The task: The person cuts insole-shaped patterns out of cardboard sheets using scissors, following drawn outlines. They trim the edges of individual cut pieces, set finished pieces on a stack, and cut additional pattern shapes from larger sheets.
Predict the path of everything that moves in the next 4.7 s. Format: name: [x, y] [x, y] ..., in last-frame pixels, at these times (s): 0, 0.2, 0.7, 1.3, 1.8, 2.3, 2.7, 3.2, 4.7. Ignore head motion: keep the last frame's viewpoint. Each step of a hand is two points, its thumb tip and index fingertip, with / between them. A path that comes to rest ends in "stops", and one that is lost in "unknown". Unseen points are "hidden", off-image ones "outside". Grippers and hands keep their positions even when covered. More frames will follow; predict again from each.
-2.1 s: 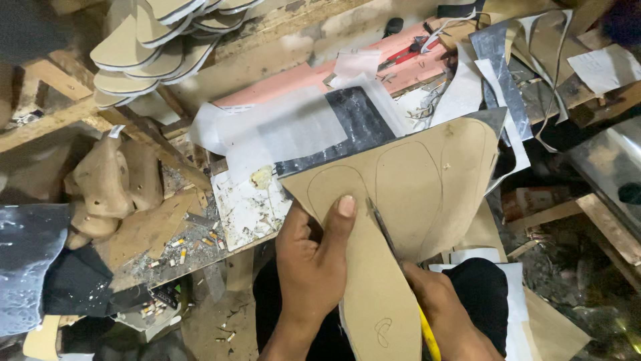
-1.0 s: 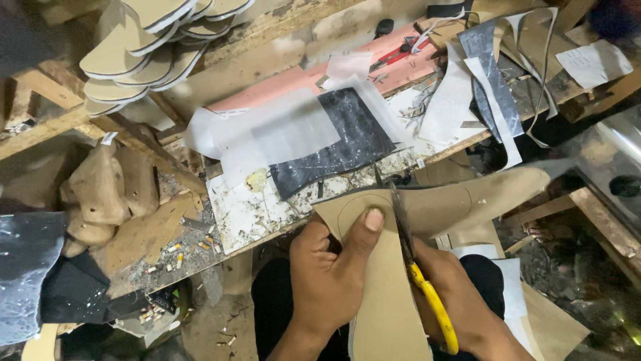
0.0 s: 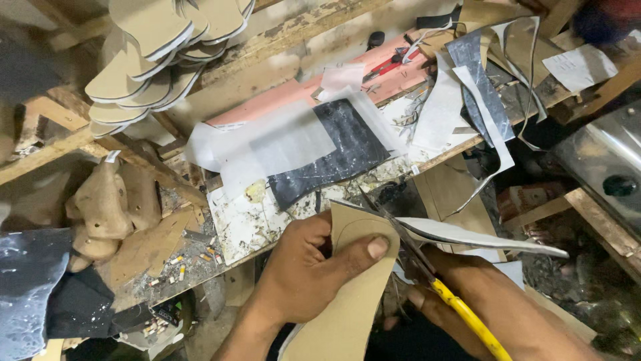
yellow and red handled scissors: [433, 279] [442, 285] [469, 284] [416, 271] [421, 244] [444, 230] [468, 239] [498, 264] [444, 240]
cardboard insole piece: [346, 306] [333, 312] [326, 316] [250, 256] [264, 215] [261, 147] [269, 115] [338, 89] [360, 126]
cardboard sheet with drawn outlines: [476, 239] [478, 252] [453, 248] [443, 243] [440, 219] [463, 210] [491, 209] [459, 224] [368, 237]
left hand: [379, 245]/[380, 248] [379, 251]/[379, 250] [375, 267]/[377, 264] [375, 209]/[367, 202] [387, 193]/[380, 182] [410, 173]/[406, 168] [427, 174]/[425, 163] [451, 197]/[432, 150] [405, 194]/[398, 169]
right hand: [417, 298]/[407, 273] [426, 296]/[419, 277] [477, 302]/[487, 295] [385, 279]/[379, 261] [393, 252]/[392, 249] [415, 242]/[417, 247] [429, 246]/[431, 245] [463, 281]/[460, 262] [428, 259]/[429, 249]

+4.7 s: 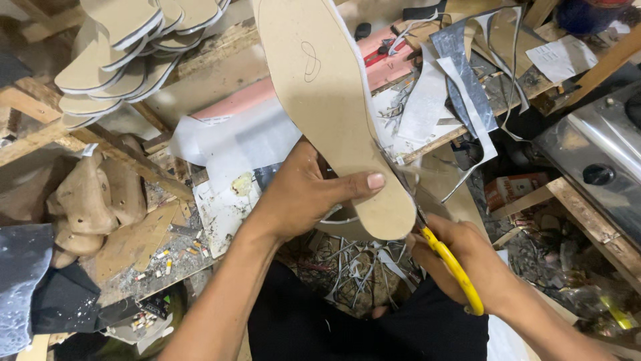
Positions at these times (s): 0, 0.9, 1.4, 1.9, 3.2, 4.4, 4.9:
yellow and red handled scissors: [424, 229] [461, 313] [397, 212] [393, 236] [403, 259] [441, 270] [396, 261]
cardboard insole piece: [335, 115] [341, 177] [353, 218] [352, 237] [352, 270] [305, 295] [268, 221]
left hand: [379, 182]/[375, 158] [364, 197]/[352, 172] [351, 202]/[343, 186] [329, 204]/[314, 181] [344, 208]/[350, 192] [345, 256]/[357, 227] [335, 219]/[330, 195]
right hand: [408, 247]/[410, 237] [415, 279]/[405, 256] [402, 277]/[393, 244] [386, 282]/[380, 260] [392, 277]/[383, 253] [436, 292]/[450, 285] [379, 275]/[374, 262]

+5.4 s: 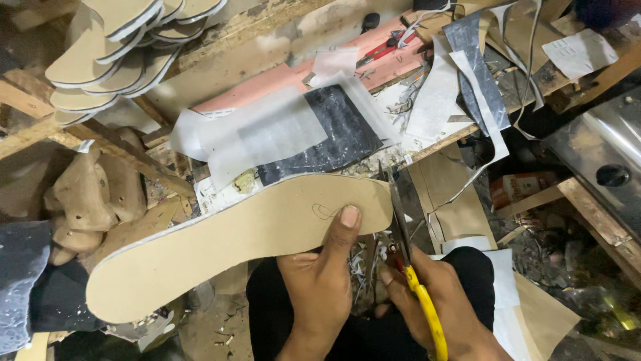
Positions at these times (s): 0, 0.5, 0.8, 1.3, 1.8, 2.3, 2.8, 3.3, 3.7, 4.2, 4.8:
yellow and red handled scissors: [409, 269] [417, 267] [424, 273] [429, 274] [429, 273] [438, 274] [443, 271] [427, 278] [439, 278] [461, 250] [404, 280]
cardboard insole piece: [245, 233] [234, 226] [222, 201] [244, 176] [345, 232] [347, 286] [362, 270] [363, 270] [337, 271] [257, 165] [287, 237]
left hand: [350, 214]/[350, 206] [354, 223]/[353, 214] [350, 224]/[347, 212] [355, 224]/[354, 214] [343, 215]/[354, 196] [345, 226]/[363, 228] [382, 277]/[389, 271] [375, 278]/[381, 266] [357, 282]/[361, 259] [323, 230]/[310, 203] [355, 257]/[347, 235]
right hand: [380, 273]/[371, 258] [390, 277]/[380, 261] [407, 291]/[399, 270] [412, 288]/[413, 286] [396, 286]/[397, 278] [413, 296]/[422, 270] [439, 314]/[463, 233] [425, 322]/[443, 241] [462, 311]/[466, 264] [459, 284]/[470, 241] [392, 310]/[416, 247]

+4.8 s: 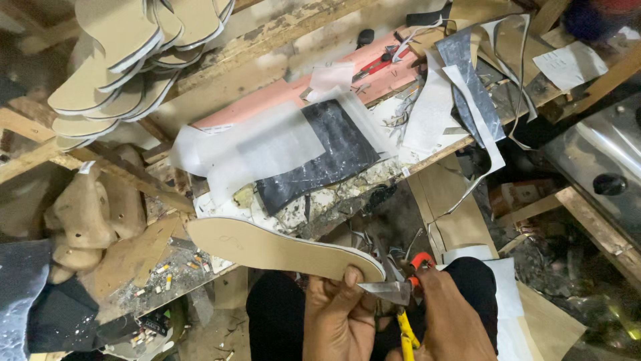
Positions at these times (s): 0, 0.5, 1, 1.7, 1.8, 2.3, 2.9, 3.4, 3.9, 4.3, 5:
yellow and red handled scissors: [404, 294] [403, 306] [408, 314] [431, 296] [424, 302] [427, 273] [439, 264] [437, 270] [446, 274] [430, 287] [428, 288]
cardboard insole piece: [285, 253] [253, 239] [242, 229] [306, 195] [307, 200] [348, 221] [339, 201] [326, 199] [298, 126] [197, 7] [205, 23]
left hand: [353, 273]/[346, 250] [347, 277]/[336, 259] [344, 289]/[335, 268] [297, 243]/[345, 241] [310, 240]/[350, 241] [306, 228]/[349, 201] [352, 234]/[363, 213] [356, 246]/[356, 218] [312, 197]/[308, 155] [196, 27]/[212, 24] [317, 243]/[321, 236]
right hand: [393, 325]/[415, 260] [397, 344]/[414, 289] [437, 330]/[430, 305] [407, 317]/[408, 305] [397, 317]/[400, 307] [398, 299]/[396, 276] [409, 280]/[405, 270] [397, 287]/[406, 273] [413, 278]/[424, 276] [399, 288]/[411, 284] [404, 302]/[414, 292]

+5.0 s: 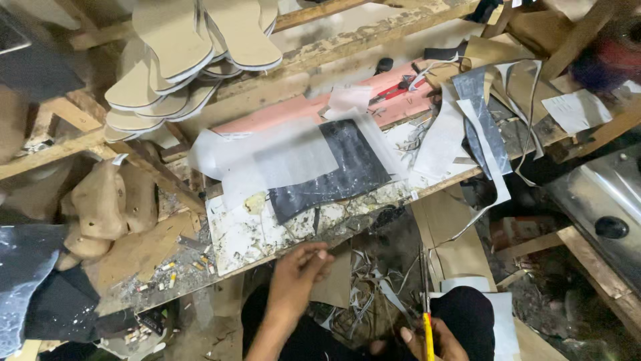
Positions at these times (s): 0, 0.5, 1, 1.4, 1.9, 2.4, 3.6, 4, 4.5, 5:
yellow and red handled scissors: [427, 313] [407, 228] [391, 147] [398, 160] [399, 165] [402, 154] [506, 275] [413, 353] [409, 360] outside
cardboard sheet with drawn outlines: [335, 281] [335, 281] [335, 281] hidden hidden hidden [386, 225] [346, 199] [368, 206] [366, 204]
left hand: [324, 255]/[327, 250] [321, 264]/[321, 257] [326, 275]/[329, 272] [344, 221]/[342, 223] [342, 222]/[338, 224] [349, 274]/[359, 265] [380, 295]/[375, 267] [353, 262]/[350, 243] [365, 286]/[366, 274] [367, 286]/[368, 272]
right hand: [402, 324]/[412, 315] [394, 247]/[410, 239] [377, 161]/[400, 149] [383, 168]/[404, 155] [385, 172]/[406, 159] [383, 164]/[405, 152] [479, 306]/[485, 276] outside/[400, 360] outside/[385, 345] outside/[399, 353]

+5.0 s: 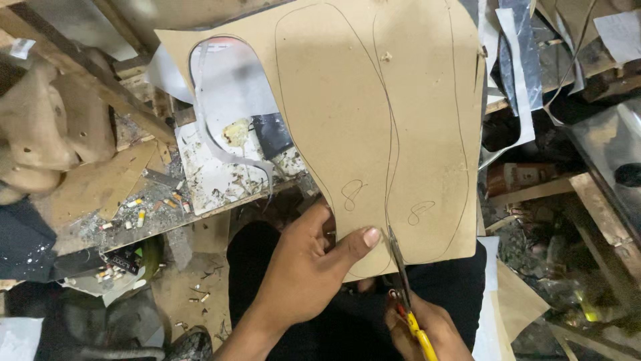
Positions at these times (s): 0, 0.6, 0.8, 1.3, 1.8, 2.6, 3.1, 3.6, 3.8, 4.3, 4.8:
yellow and red handled scissors: [407, 306] [412, 297] [413, 297] [408, 285] [415, 294] [411, 266] [409, 258] [412, 275] [415, 276] [418, 281] [424, 278]
cardboard sheet with drawn outlines: [376, 135] [378, 150] [376, 149] [373, 168] [364, 172] [376, 183] [377, 184] [378, 192] [387, 194] [388, 201] [401, 208]
left hand: [373, 234]/[373, 217] [385, 253]/[382, 228] [387, 253]/[385, 227] [374, 237]/[364, 209] [368, 231]/[360, 207] [389, 235]/[374, 210] [374, 222]/[357, 195] [361, 203]/[341, 174] [372, 215]/[350, 179] [367, 217]/[347, 181] [381, 223]/[380, 202]
right hand: [394, 319]/[392, 297] [395, 312]/[387, 271] [397, 314]/[388, 271] [388, 317]/[389, 275] [398, 314]/[386, 289] [395, 287]/[382, 254] [389, 282]/[378, 259] [397, 292]/[383, 256] [403, 279]/[382, 252] [401, 299]/[393, 266] [403, 297]/[392, 259]

